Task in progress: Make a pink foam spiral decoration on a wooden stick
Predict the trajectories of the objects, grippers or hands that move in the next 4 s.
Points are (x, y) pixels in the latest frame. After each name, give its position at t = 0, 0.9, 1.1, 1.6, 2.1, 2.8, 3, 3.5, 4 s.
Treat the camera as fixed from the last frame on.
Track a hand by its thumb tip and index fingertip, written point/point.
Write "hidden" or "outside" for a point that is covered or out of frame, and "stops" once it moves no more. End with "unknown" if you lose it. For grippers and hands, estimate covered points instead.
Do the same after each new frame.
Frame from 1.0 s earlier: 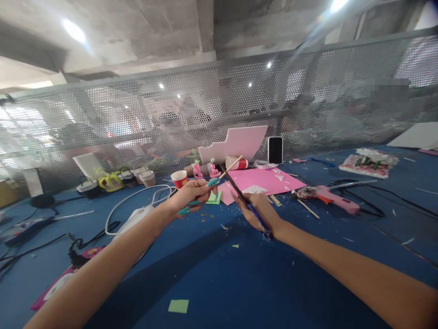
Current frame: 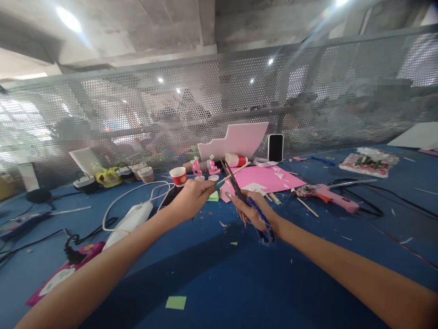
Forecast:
left hand: (215, 187)/(213, 200) (209, 193)/(213, 187) (206, 197)/(210, 196) (219, 197)/(211, 211) (211, 191)/(213, 178) (211, 190)/(218, 180) (210, 187)/(216, 181) stops

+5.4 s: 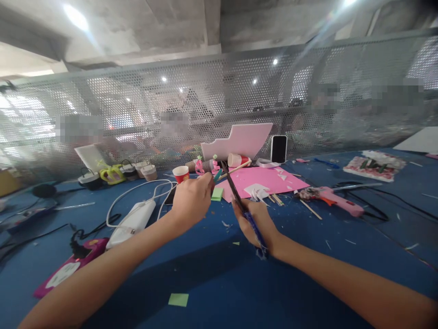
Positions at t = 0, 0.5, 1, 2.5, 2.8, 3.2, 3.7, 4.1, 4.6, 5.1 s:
blue-handled scissors: (244, 209) (244, 211) (245, 208) (245, 206) (244, 207) (245, 206) (245, 206) (249, 201) stops
wooden stick: (220, 176) (226, 184) (220, 180) (223, 182) (225, 186) (226, 188) (226, 186) (224, 176) (227, 182) (228, 183)
left hand: (208, 181)/(209, 190) (211, 190)/(214, 192) (215, 180)/(209, 196) (212, 189)/(213, 191) (214, 192)/(214, 194) (214, 194)/(215, 195) (215, 192)/(214, 194) (210, 192)/(217, 185) (210, 196)/(220, 190) (211, 196)/(220, 189)
right hand: (233, 202)/(235, 216) (230, 203)/(235, 215) (233, 200)/(238, 214) (230, 201)/(239, 209) (228, 205)/(240, 210) (227, 205)/(238, 211) (234, 200)/(237, 206) (236, 195)/(241, 208) stops

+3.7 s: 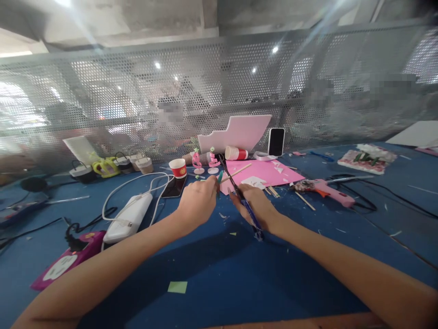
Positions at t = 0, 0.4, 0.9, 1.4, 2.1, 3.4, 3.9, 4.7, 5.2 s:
wooden stick: (223, 179) (221, 169) (225, 175) (225, 176) (218, 168) (226, 181) (227, 182) (220, 173) (220, 171)
left hand: (212, 185)/(212, 187) (207, 185)/(215, 178) (208, 189)/(217, 183) (209, 189)/(217, 182) (204, 181)/(213, 172) (209, 194)/(219, 186) (210, 195)/(218, 187) (205, 186)/(212, 180) (204, 186)/(211, 178)

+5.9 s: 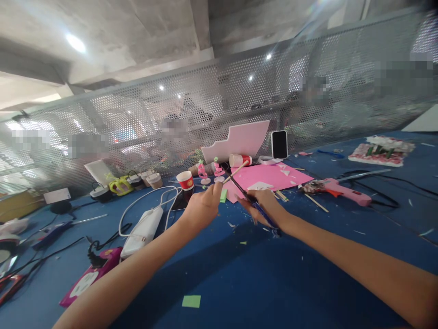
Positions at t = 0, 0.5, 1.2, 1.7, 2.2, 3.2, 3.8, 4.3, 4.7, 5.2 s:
wooden stick: (225, 181) (230, 187) (226, 183) (226, 184) (228, 183) (222, 187) (225, 191) (226, 187) stops
left hand: (212, 199)/(219, 191) (217, 202)/(223, 197) (217, 196)/(223, 194) (217, 196)/(222, 199) (219, 195)/(222, 193) (223, 195)/(219, 208) (223, 198)/(219, 213) (215, 197)/(219, 196) (214, 195)/(218, 189) (212, 194)/(218, 193)

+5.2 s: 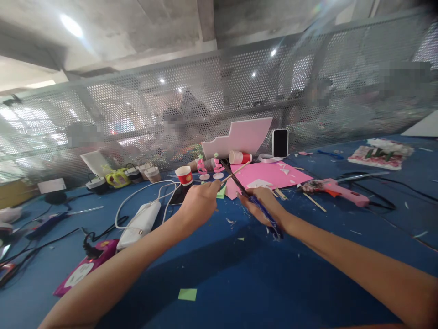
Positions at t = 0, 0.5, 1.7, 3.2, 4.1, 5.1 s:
wooden stick: (224, 180) (225, 182) hidden (222, 180) (217, 188) (227, 192)
left hand: (212, 190)/(217, 189) (226, 188)/(226, 198) unknown
right hand: (237, 196)/(245, 208) (241, 196)/(250, 204) (236, 200)/(245, 205) (237, 197)/(246, 209) (240, 200)/(247, 208) (236, 206)/(245, 207)

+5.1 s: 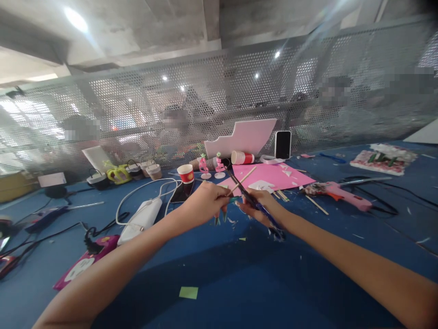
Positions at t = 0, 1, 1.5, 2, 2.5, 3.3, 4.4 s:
wooden stick: (231, 191) (240, 207) (228, 195) (224, 193) (225, 193) (225, 194) (226, 181)
left hand: (227, 201)/(226, 211) (236, 187)/(248, 199) (237, 201)/(239, 204) (231, 196)/(237, 200) (231, 196)/(240, 200) (231, 200)/(233, 207) (222, 187)/(224, 195)
right hand: (239, 205)/(248, 207) (251, 200)/(253, 199) (241, 206)/(245, 202) (237, 209)/(242, 204) (237, 212)/(242, 204) (239, 205)/(247, 207) (236, 203)/(244, 206)

